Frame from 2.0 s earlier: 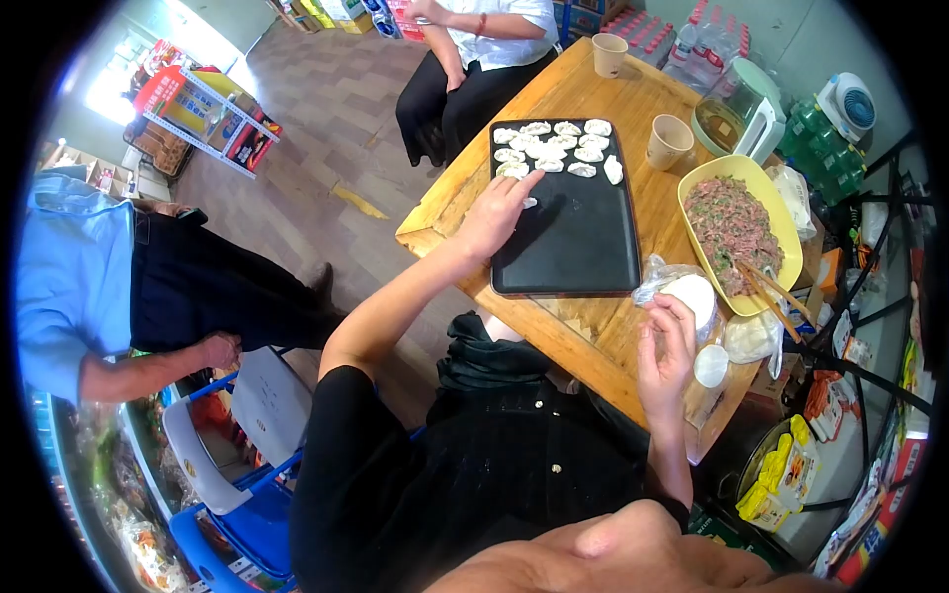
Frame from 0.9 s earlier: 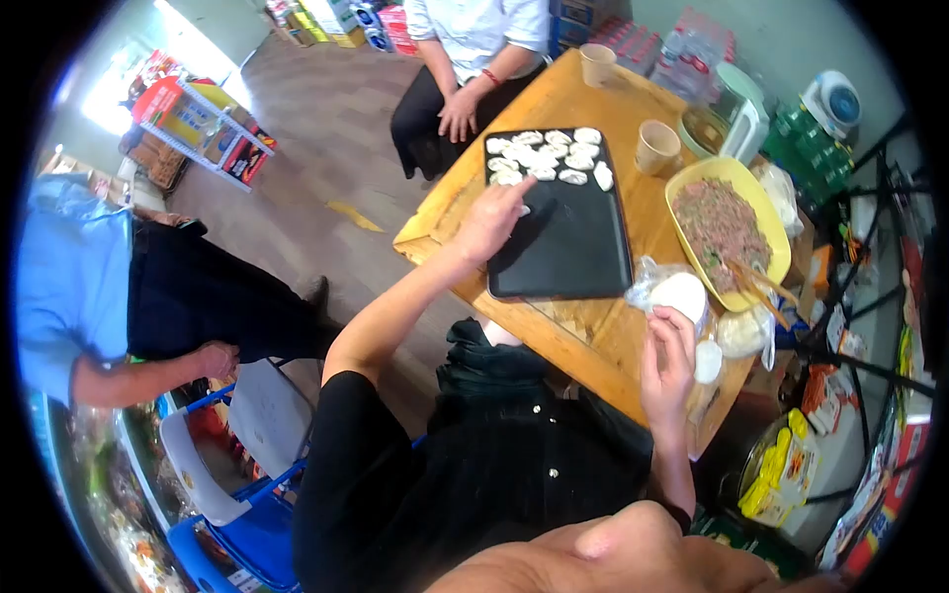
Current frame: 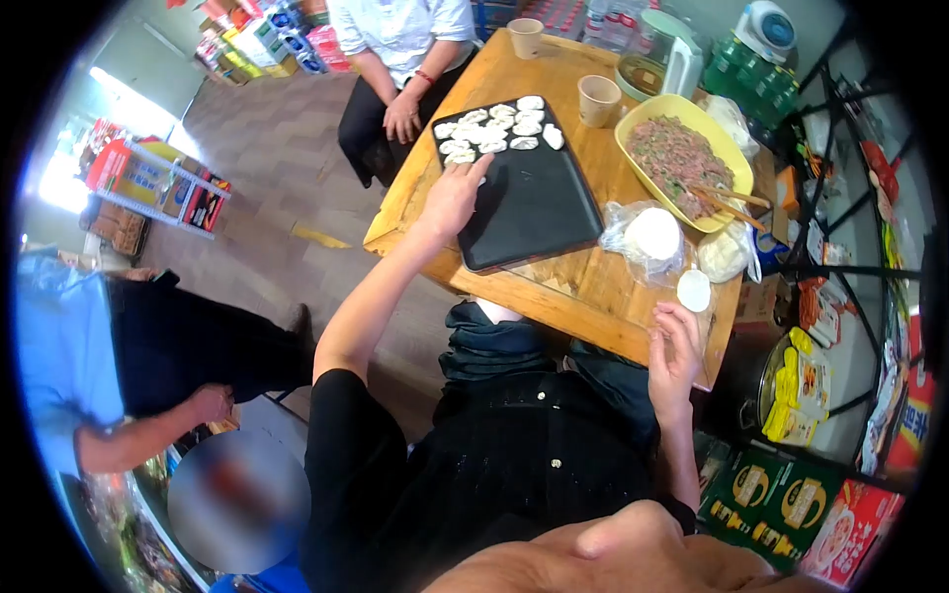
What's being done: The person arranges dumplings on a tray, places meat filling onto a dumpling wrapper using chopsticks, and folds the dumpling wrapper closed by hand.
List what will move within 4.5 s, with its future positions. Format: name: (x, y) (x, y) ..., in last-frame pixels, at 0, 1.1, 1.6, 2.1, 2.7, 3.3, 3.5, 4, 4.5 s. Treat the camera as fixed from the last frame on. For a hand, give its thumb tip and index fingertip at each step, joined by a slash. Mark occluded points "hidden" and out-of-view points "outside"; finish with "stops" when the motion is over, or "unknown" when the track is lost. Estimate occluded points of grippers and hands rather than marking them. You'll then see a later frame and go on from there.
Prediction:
round white dumpling wrapper: (652, 234) (652, 234) (654, 231) (653, 230) (655, 232) (656, 232) (656, 231) (627, 216) (633, 281)
left hand: (469, 187)/(487, 157) (669, 253)/(666, 247) (658, 265)/(666, 250) (651, 258)/(661, 243) (655, 257)/(658, 242) (651, 262)/(659, 243) (655, 260)/(658, 248) (645, 211)/(643, 213) (627, 258)/(631, 262)
right hand: (658, 332)/(657, 318) (680, 326)/(678, 313) (673, 326)/(671, 316) (672, 323)/(669, 313) (674, 317)/(669, 308) (673, 317)/(668, 308) (673, 316)/(668, 308) (674, 315)/(671, 307) (673, 278)/(652, 257)

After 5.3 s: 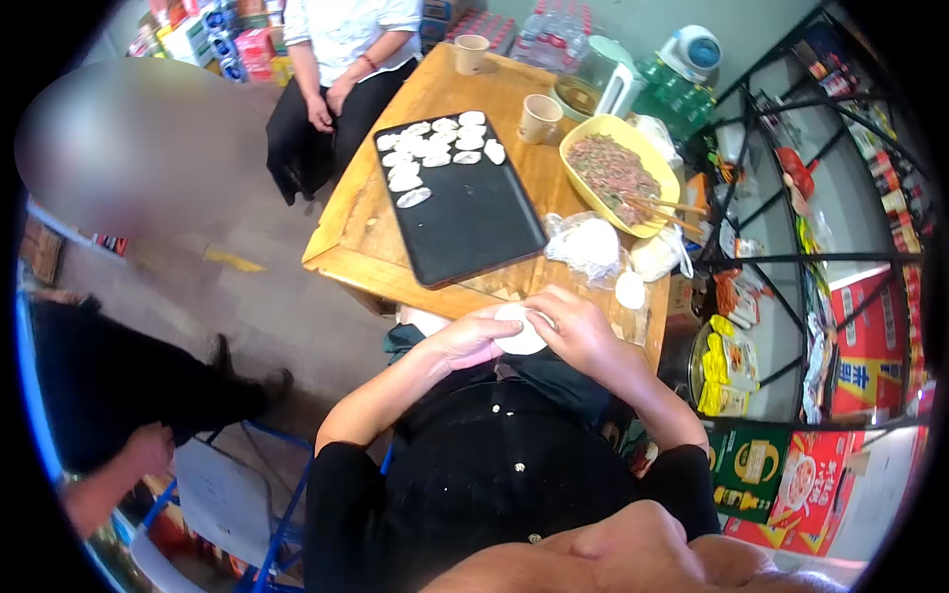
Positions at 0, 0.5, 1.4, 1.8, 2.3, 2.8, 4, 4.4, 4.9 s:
round white dumpling wrapper: (519, 329) (515, 336) (542, 324) (542, 322) (546, 327) (545, 320) (550, 326) (550, 326) (552, 316)
pair of wooden chopsticks: (663, 212) (665, 210) (654, 178) (668, 220) (652, 194) (657, 195) (671, 212) (668, 197) (669, 192)
left hand: (521, 327)/(541, 311) (515, 330)/(536, 321) (543, 314)/(557, 314) (543, 313)/(558, 313) (549, 317)/(562, 316) (547, 314)/(559, 309) (551, 321)/(556, 315) (548, 322)/(554, 315) (549, 314)/(559, 306)
right hand: (532, 319)/(530, 308) (673, 204)/(682, 187) (648, 169)/(646, 159) (668, 210)/(667, 200) (657, 209)/(653, 196) (658, 201)/(656, 183) (676, 201)/(673, 194) (673, 193)/(670, 186) (673, 184)/(668, 181)

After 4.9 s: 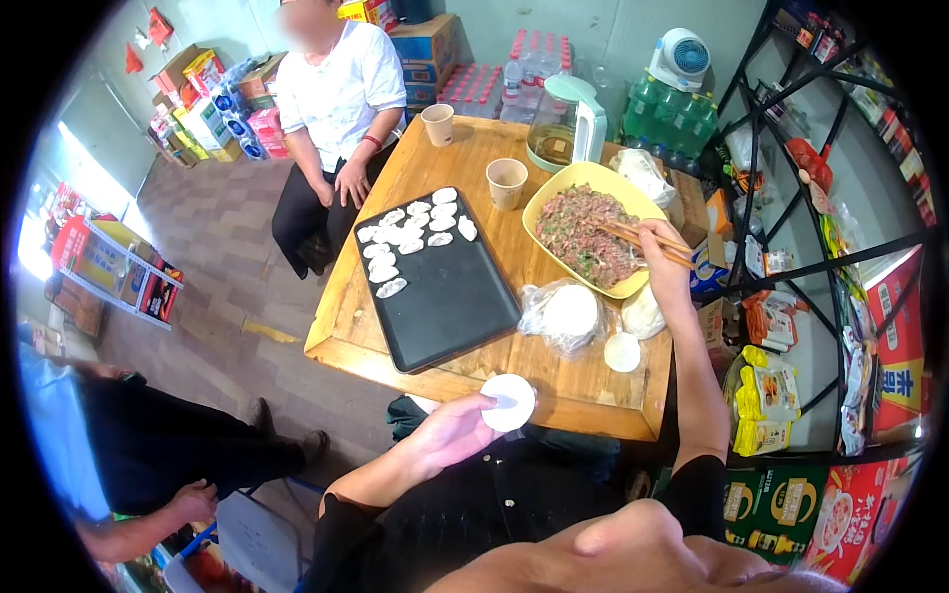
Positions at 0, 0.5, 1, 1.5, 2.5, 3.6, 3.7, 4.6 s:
round white dumpling wrapper: (506, 402) (508, 380) (515, 389) (543, 303) (534, 342) (517, 380) (512, 381) (544, 390)
pair of wooden chopsticks: (647, 240) (676, 251) (662, 246) (683, 258) (630, 332) (634, 248) stops
left hand: (497, 403)/(518, 390) (481, 390)/(524, 363) (492, 395)/(530, 372) (516, 268)/(557, 277) (498, 297)/(558, 317) (486, 343)/(539, 355) (479, 346)/(534, 356) (522, 349)/(523, 311)
right hand: (642, 233)/(638, 230) (692, 243)/(683, 240) (667, 236)/(660, 232) (702, 255)/(695, 248) (677, 328)/(669, 316) (623, 240)/(623, 231) (627, 268)/(639, 253) (574, 350)/(529, 355)

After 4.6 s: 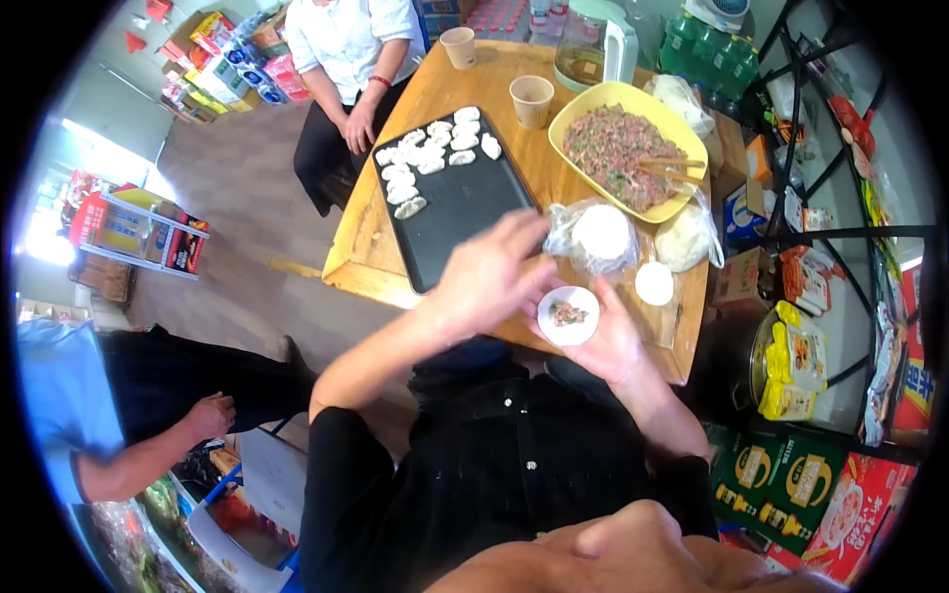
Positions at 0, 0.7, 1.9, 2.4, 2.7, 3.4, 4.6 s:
round white dumpling wrapper: (568, 316) (584, 266) (558, 291) (562, 286) (558, 281) (548, 265) (540, 317)
left hand: (544, 266)/(545, 224) (546, 119)/(532, 107) (531, 274)/(566, 264) (498, 299)/(529, 281) (499, 316)/(540, 297) (577, 354)/(575, 283) (527, 343)/(519, 343)
right hand: (602, 275)/(553, 275) (612, 224)/(561, 233) (599, 235)/(534, 245) (602, 234)/(537, 236) (599, 232)/(536, 243) (603, 240)/(538, 241) (582, 268)/(512, 269)

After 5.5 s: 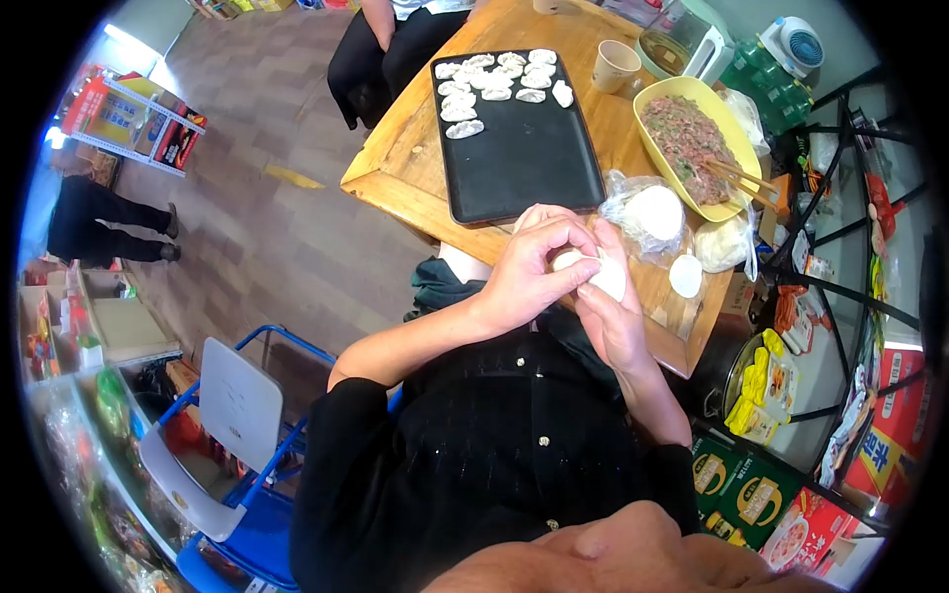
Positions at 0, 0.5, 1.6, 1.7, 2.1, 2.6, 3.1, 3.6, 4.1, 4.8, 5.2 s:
round white dumpling wrapper: (593, 271) (601, 273) (575, 258) (575, 258) (599, 258) (593, 266) (588, 268) (581, 261) (581, 270) (571, 273) (568, 267)
left hand: (592, 272)/(588, 259) (591, 261)/(585, 247) (583, 267)/(581, 257) (584, 266)/(584, 253) (569, 264)/(570, 237) (563, 264)/(561, 257) (573, 268)/(579, 258) (564, 256)/(566, 246) (593, 278)/(593, 268) (584, 286)/(589, 277) (577, 274)/(578, 266)
right hand: (583, 283)/(594, 222) (585, 281)/(601, 226) (590, 265)/(591, 253) (591, 265)/(594, 255) (612, 268)/(612, 260) (607, 275)/(607, 267) (601, 274)/(601, 266) (607, 277)/(615, 256) (610, 283)/(625, 249) (592, 287)/(621, 259) (585, 290)/(618, 254)

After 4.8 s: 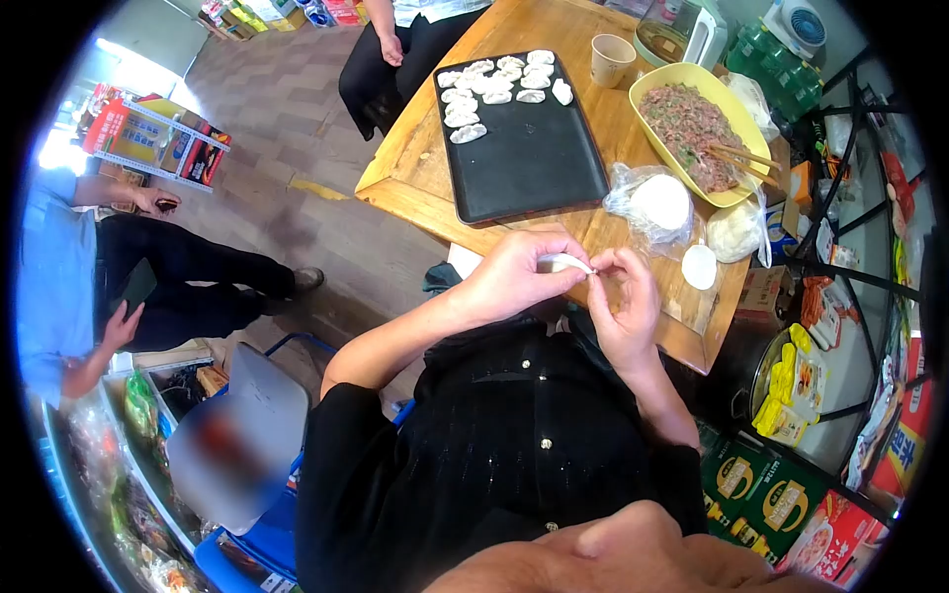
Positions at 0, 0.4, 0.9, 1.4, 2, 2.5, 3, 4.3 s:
round white dumpling wrapper: (565, 262) (562, 257) (551, 254) (552, 258) (554, 255) (545, 255) (539, 247) (516, 239)
left hand: (578, 275)/(584, 266) (571, 264)/(572, 256) (564, 261)/(567, 251) (558, 266)/(562, 254) (556, 254)/(555, 245) (549, 261)/(553, 251) (540, 248)/(539, 245) (513, 241)/(514, 233)
right hand: (589, 277)/(613, 245) (582, 280)/(610, 240) (577, 268)/(604, 231) (573, 271)/(606, 231) (568, 273)/(598, 232) (561, 265)/(583, 226) (550, 258)/(561, 230) (523, 247)/(533, 202)

